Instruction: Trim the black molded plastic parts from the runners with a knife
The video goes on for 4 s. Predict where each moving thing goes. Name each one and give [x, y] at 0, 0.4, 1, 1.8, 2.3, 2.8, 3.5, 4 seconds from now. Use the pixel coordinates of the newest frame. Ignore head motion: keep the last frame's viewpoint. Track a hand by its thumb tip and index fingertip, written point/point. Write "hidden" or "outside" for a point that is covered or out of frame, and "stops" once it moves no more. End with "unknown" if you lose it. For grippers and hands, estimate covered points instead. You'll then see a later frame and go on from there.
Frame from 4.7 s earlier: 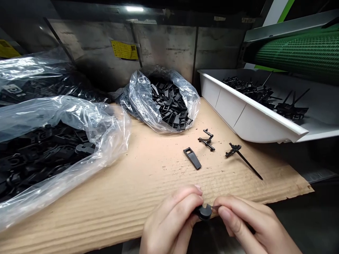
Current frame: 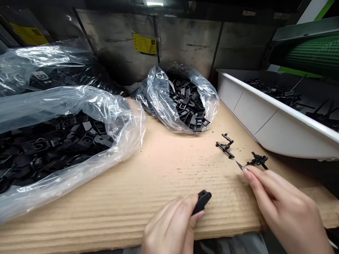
trimming knife: [242, 168] [217, 202] [243, 183] [231, 190] [230, 207] [218, 206] outside [235, 217]
flat black tab with square hole: [201, 202] [203, 199] [204, 205] [205, 210] [192, 201] [195, 206] stops
left hand: [193, 211]/[200, 201] [194, 214]/[200, 198] [194, 220]/[200, 208] [197, 221]/[209, 212] [185, 200]/[190, 198] [190, 200]/[193, 211] [188, 204]/[194, 208] [186, 200]/[191, 210]
right hand: [245, 186]/[240, 175] [234, 222]/[218, 205] [248, 194]/[240, 187] [223, 191]/[213, 180] [243, 220]/[226, 206] [239, 222]/[218, 204] [243, 225]/[219, 215] [247, 232]/[215, 209]

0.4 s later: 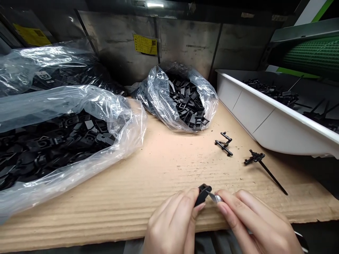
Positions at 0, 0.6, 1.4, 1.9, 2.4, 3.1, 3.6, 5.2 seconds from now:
trimming knife: [215, 198] [241, 179] [229, 186] [228, 202] [216, 201] outside [232, 210] [223, 209]
flat black tab with square hole: [202, 195] [203, 201] [204, 205] [192, 196] [194, 201] [194, 201] [194, 203] [208, 199]
left hand: [193, 209]/[199, 194] [194, 215]/[200, 203] [196, 215]/[208, 206] [185, 195]/[190, 194] [189, 196]/[192, 206] [187, 199]/[193, 203] [186, 195]/[191, 205] [208, 203]/[220, 209]
right hand: [232, 216]/[217, 201] [245, 190]/[238, 183] [222, 187]/[212, 177] [240, 214]/[224, 201] [236, 215]/[216, 199] [240, 217]/[218, 210] [243, 223]/[214, 204] [237, 218]/[215, 201]

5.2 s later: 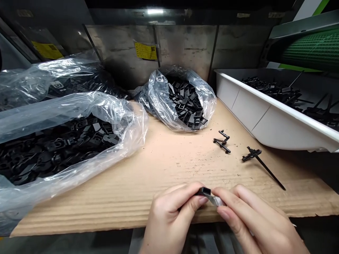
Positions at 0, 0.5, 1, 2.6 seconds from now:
flat black tab with square hole: [203, 192] [203, 193] [204, 195] [208, 199]
left hand: [203, 196]/[214, 200] [205, 198]/[215, 205] [204, 198]/[214, 208] [201, 201]/[214, 196]
right hand: [228, 208]/[210, 195] [224, 199]/[215, 201] [229, 210]/[218, 211] [243, 213]/[223, 204]

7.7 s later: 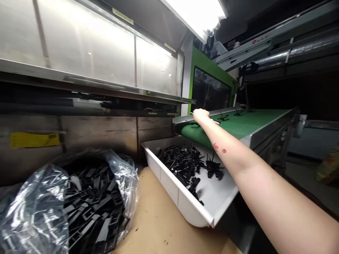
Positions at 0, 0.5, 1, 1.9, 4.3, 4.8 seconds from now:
trimming knife: [215, 122] [196, 165] outside outside hidden outside
black runner with long sprue: hidden [192, 119] outside outside outside outside
right hand: [192, 116]/[194, 114] [189, 115]/[192, 112] outside outside unknown

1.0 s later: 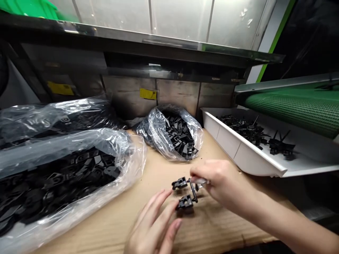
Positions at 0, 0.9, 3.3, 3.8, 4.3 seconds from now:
trimming knife: [201, 183] [235, 201] hidden [239, 215] [222, 223]
black runner with long sprue: [194, 188] [207, 199] [232, 188] stops
black plastic buckle body: [185, 204] [183, 205] [206, 216] [208, 219] [207, 219]
left hand: [177, 225]/[181, 203] [181, 221]/[184, 200] [205, 225]/[212, 207] [211, 231]/[210, 213] [209, 228]/[215, 212]
right hand: [202, 174]/[197, 182] [228, 193]/[233, 206] unknown

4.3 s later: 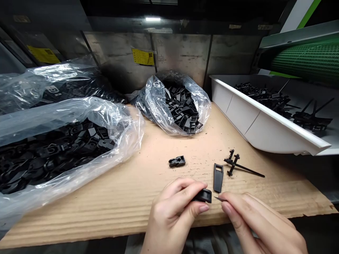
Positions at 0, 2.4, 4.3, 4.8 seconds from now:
trimming knife: [220, 200] [248, 211] [234, 196] [234, 198]
black plastic buckle body: [203, 195] [214, 209] hidden hidden
black plastic buckle body: [177, 162] [177, 162] [183, 164] [204, 200]
left hand: [205, 203]/[213, 189] [201, 211]/[213, 199] [182, 167]/[182, 167] [204, 205]/[214, 201]
right hand: [228, 207]/[219, 199] [227, 217]/[223, 203] [227, 188]/[212, 174] unknown

